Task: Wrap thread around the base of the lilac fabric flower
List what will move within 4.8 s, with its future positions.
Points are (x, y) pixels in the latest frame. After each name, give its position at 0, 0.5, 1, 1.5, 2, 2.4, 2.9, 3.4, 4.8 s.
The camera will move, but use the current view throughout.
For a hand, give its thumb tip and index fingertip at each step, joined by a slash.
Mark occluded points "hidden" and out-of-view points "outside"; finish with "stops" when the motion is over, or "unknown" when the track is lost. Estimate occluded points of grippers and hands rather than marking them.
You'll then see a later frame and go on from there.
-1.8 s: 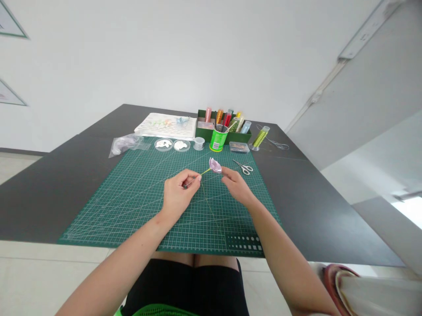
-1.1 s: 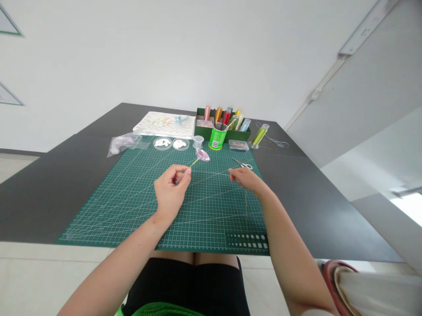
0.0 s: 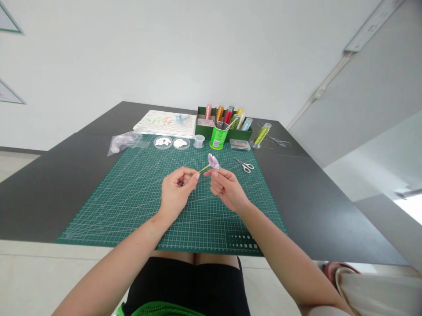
lilac fabric flower with green stem: (212, 162) (227, 180) (227, 194) (211, 163) (227, 183) (234, 200) (214, 176) (217, 175) (230, 182)
thin green thread: hidden hidden hidden (203, 179) hidden hidden hidden (208, 189) hidden
left hand: (198, 175)/(199, 177) (211, 185)/(210, 190) (210, 195)/(207, 201) (196, 172)/(196, 179) (210, 185)/(207, 192) (217, 199)/(212, 205) (202, 183)/(201, 190) (203, 181)/(204, 187) (207, 187)/(208, 190)
right hand: (211, 172)/(206, 178) (211, 172)/(212, 176) (216, 181)/(219, 183) (207, 185)/(208, 187) (206, 178)/(210, 182) (211, 175)/(212, 178) (215, 185)/(216, 187) (208, 197)/(210, 199) (202, 191)/(203, 193)

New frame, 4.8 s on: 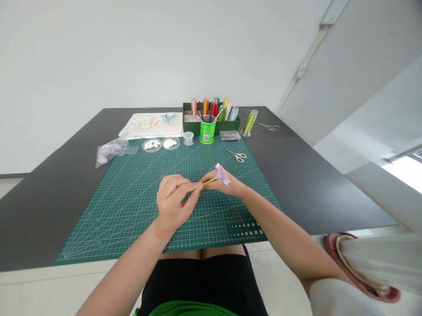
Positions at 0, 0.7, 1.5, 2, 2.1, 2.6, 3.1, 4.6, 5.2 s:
lilac fabric flower with green stem: (221, 176) (214, 174) (208, 165) (210, 162) (210, 161) (210, 162) (218, 169) (229, 193) (224, 178)
thin green thread: hidden hidden hidden hidden hidden hidden (224, 207) (213, 178) (207, 177)
left hand: (198, 185)/(201, 187) (194, 178)/(194, 184) (191, 176)/(192, 181) (196, 177)/(198, 180) (195, 176)/(198, 180) (200, 176)/(200, 180) (206, 182)/(204, 187) (210, 196)/(214, 199) (203, 186)/(206, 189)
right hand: (196, 189)/(198, 190) (200, 174)/(205, 174) (198, 173)/(194, 176) (200, 172)/(197, 173) (200, 171)/(197, 172) (199, 173)/(198, 176) (198, 175)/(201, 176) (215, 161)/(209, 163) (206, 170)/(205, 171)

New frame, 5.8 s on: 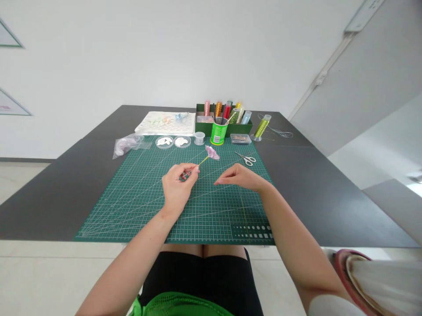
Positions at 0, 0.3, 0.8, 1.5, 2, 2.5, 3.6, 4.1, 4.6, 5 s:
lilac fabric flower with green stem: (211, 154) (209, 154) (222, 177) (237, 188) (225, 167) (216, 159) (224, 181) (231, 180) (229, 174) (219, 161)
thin green thread: (207, 176) (208, 180) (217, 186) (219, 176) (212, 178) (206, 180) (244, 211) (242, 209) stops
left hand: (195, 168)/(198, 169) (194, 168)/(197, 169) (206, 183)/(209, 186) (216, 189)/(220, 192) (205, 175)/(207, 178) (199, 171)/(202, 173) (206, 181)/(210, 182) (213, 183)/(215, 183) (210, 179)/(213, 180) (205, 167)/(204, 170)
right hand: (216, 183)/(214, 185) (219, 193)/(215, 195) (226, 188)/(220, 188) (222, 163)/(215, 165) (212, 175)/(209, 178) (211, 189)/(207, 190) (216, 169)/(210, 171) (234, 148)/(212, 173) (232, 149)/(213, 176) (235, 146)/(216, 171)

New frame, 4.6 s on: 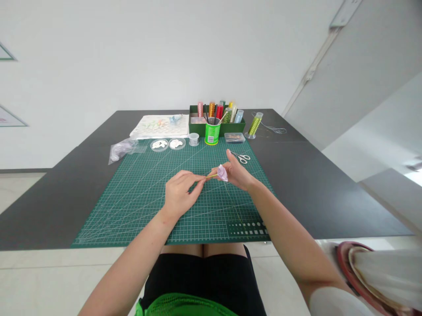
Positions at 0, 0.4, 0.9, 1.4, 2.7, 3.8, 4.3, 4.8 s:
lilac fabric flower with green stem: (222, 173) (211, 161) (218, 147) (219, 154) (206, 157) (214, 150) stops
left hand: (203, 179)/(206, 180) (197, 168)/(197, 171) (207, 153)/(206, 157) (209, 161)/(209, 165) (210, 162)/(212, 163) (214, 166)/(212, 167) stops
right hand: (223, 148)/(207, 176) (227, 145)/(209, 171) (219, 158)/(213, 156) (207, 160)/(203, 159) (202, 166)/(208, 170) (211, 161)/(210, 162) stops

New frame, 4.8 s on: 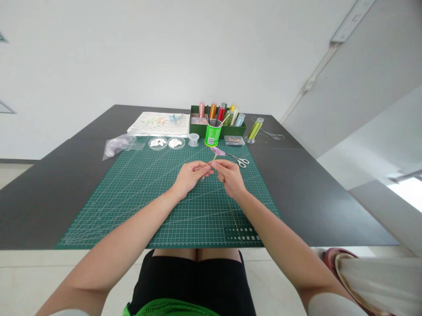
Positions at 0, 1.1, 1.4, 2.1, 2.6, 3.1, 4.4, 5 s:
lilac fabric flower with green stem: (217, 153) (216, 157) (217, 156) (214, 151) (206, 153) (223, 172) (224, 161) (221, 165)
thin green thread: hidden (230, 204) (229, 205) (209, 164) (200, 167) (211, 158) (206, 172) (210, 190)
left hand: (214, 167)/(212, 170) (213, 170)/(213, 172) (216, 170)/(214, 173) (208, 163)/(206, 167) (192, 162)/(193, 164) (205, 174)/(205, 177) (202, 166)/(202, 172) (198, 170)/(198, 176)
right hand: (211, 162)/(210, 164) (212, 160)/(211, 164) (213, 160)/(211, 163) (211, 162)/(210, 164) (206, 173)/(206, 178) (214, 143)/(213, 147) (209, 176)/(207, 179) (222, 216)/(217, 214)

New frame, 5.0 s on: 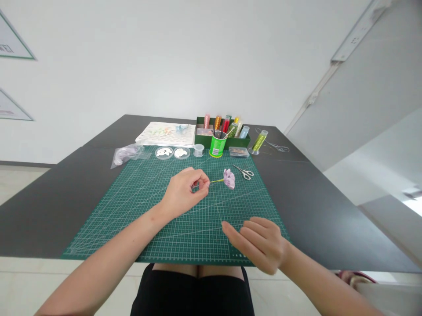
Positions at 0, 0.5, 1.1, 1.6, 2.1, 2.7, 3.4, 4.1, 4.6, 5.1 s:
lilac fabric flower with green stem: (228, 179) (239, 185) (235, 194) (221, 173) (213, 164) (216, 173) (234, 205) (235, 198) (220, 171) (213, 166)
thin green thread: (217, 205) (230, 174) (214, 175) (208, 180) (203, 185) (208, 188) (222, 185) (217, 185) (206, 184) (204, 187)
left hand: (204, 184)/(204, 189) (213, 187)/(212, 192) (212, 192)/(212, 198) (201, 176)/(201, 182) (194, 169)/(195, 175) (199, 176)/(200, 180) (215, 201)/(216, 205) (214, 195)/(215, 199) (200, 178)/(200, 183) (196, 173)/(196, 178)
right hand: (229, 233)/(224, 231) (248, 162)/(242, 174) (214, 158)/(212, 160) unknown

